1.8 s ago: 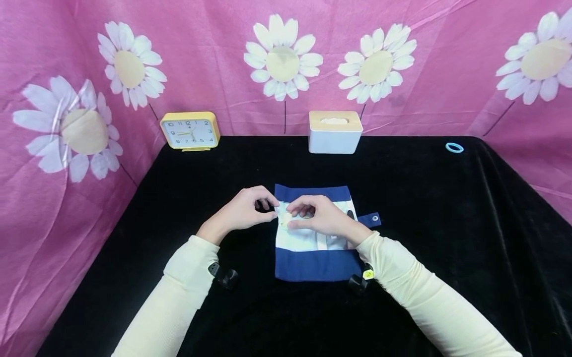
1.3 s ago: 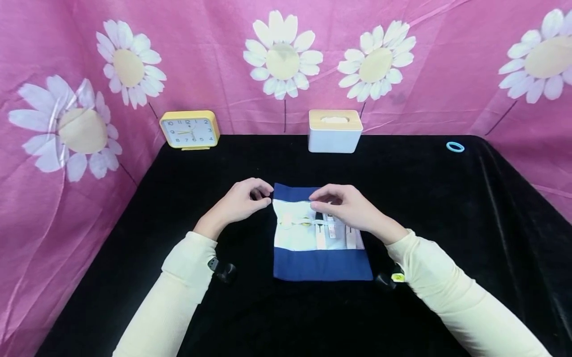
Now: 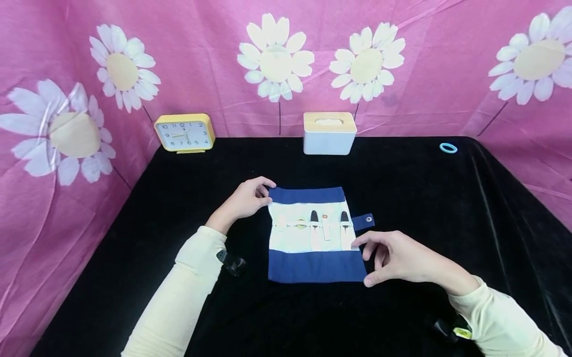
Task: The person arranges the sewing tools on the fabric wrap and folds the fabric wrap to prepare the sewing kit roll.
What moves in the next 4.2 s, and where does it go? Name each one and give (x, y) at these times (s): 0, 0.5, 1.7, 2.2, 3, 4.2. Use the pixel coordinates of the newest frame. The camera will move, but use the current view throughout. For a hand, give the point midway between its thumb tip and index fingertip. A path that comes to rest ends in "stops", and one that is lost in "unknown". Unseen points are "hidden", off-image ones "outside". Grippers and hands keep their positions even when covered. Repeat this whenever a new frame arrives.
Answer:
right hand: (367, 267) (367, 272) (368, 268) (368, 264) (378, 249) (381, 248)

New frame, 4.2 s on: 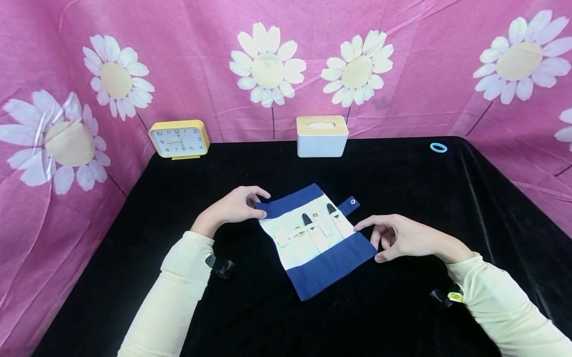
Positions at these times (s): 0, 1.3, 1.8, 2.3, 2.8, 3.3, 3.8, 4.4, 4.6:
left hand: (272, 207) (276, 205) (276, 205) (276, 209) (273, 214) (272, 221) (271, 221) (269, 216) (269, 213)
right hand: (374, 247) (374, 244) (374, 239) (377, 228) (373, 218) (367, 208) (369, 215) (374, 217) (377, 215)

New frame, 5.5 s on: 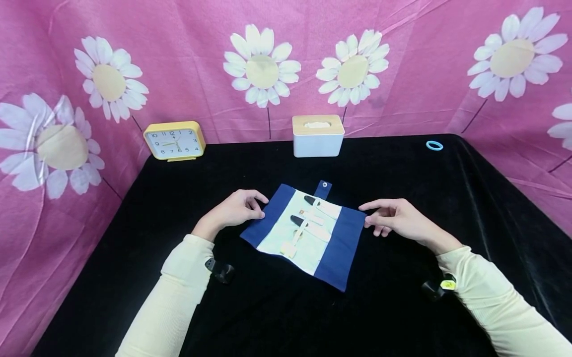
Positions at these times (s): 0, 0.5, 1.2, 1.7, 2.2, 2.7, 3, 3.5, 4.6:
left hand: (270, 210) (271, 210) (268, 207) (266, 210) (266, 215) (264, 218) (261, 214) (264, 227) (263, 249)
right hand: (372, 215) (368, 213) (358, 200) (347, 188) (345, 190) (352, 198) (360, 208) (359, 236) (362, 249)

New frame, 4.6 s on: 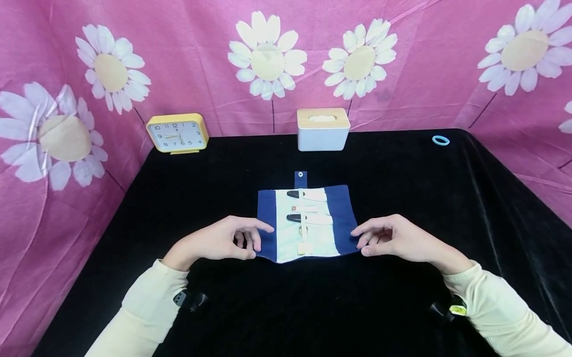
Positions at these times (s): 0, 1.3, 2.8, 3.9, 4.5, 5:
left hand: (267, 245) (268, 243) (265, 228) stops
right hand: (367, 247) (371, 245) (360, 223) (359, 222) (358, 230) (357, 235)

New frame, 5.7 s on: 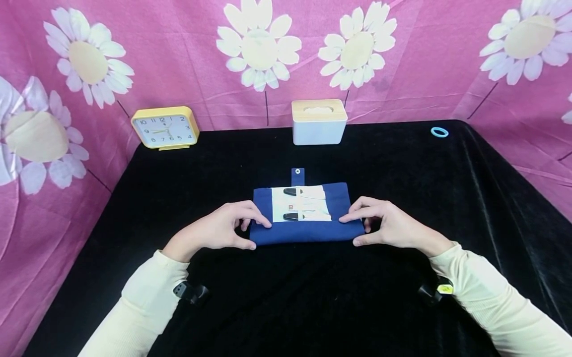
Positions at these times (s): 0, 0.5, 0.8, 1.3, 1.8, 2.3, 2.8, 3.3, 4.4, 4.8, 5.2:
navy and white fabric sewing kit wrap: (303, 215) (303, 215) (303, 215) (304, 214) (304, 214) (305, 221) (307, 231) (307, 229) (307, 222) stops
left hand: (267, 240) (268, 241) (268, 240) (269, 238) (269, 236) (266, 240) (264, 246) (264, 238) (262, 217) stops
right hand: (355, 234) (355, 234) (356, 235) (357, 237) (359, 237) (364, 238) (368, 240) (366, 233) (360, 208) (356, 207) (352, 205)

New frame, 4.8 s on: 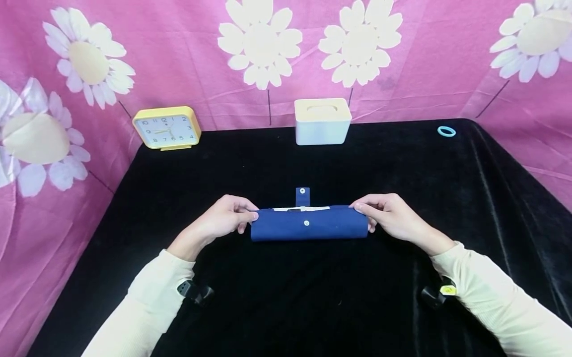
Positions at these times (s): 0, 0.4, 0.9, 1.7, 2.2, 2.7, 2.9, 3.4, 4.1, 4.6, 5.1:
right hand: (361, 209) (356, 207) (354, 208) (343, 193) (310, 186) (309, 193) (308, 192) (309, 192) (310, 203) (311, 212) (313, 218)

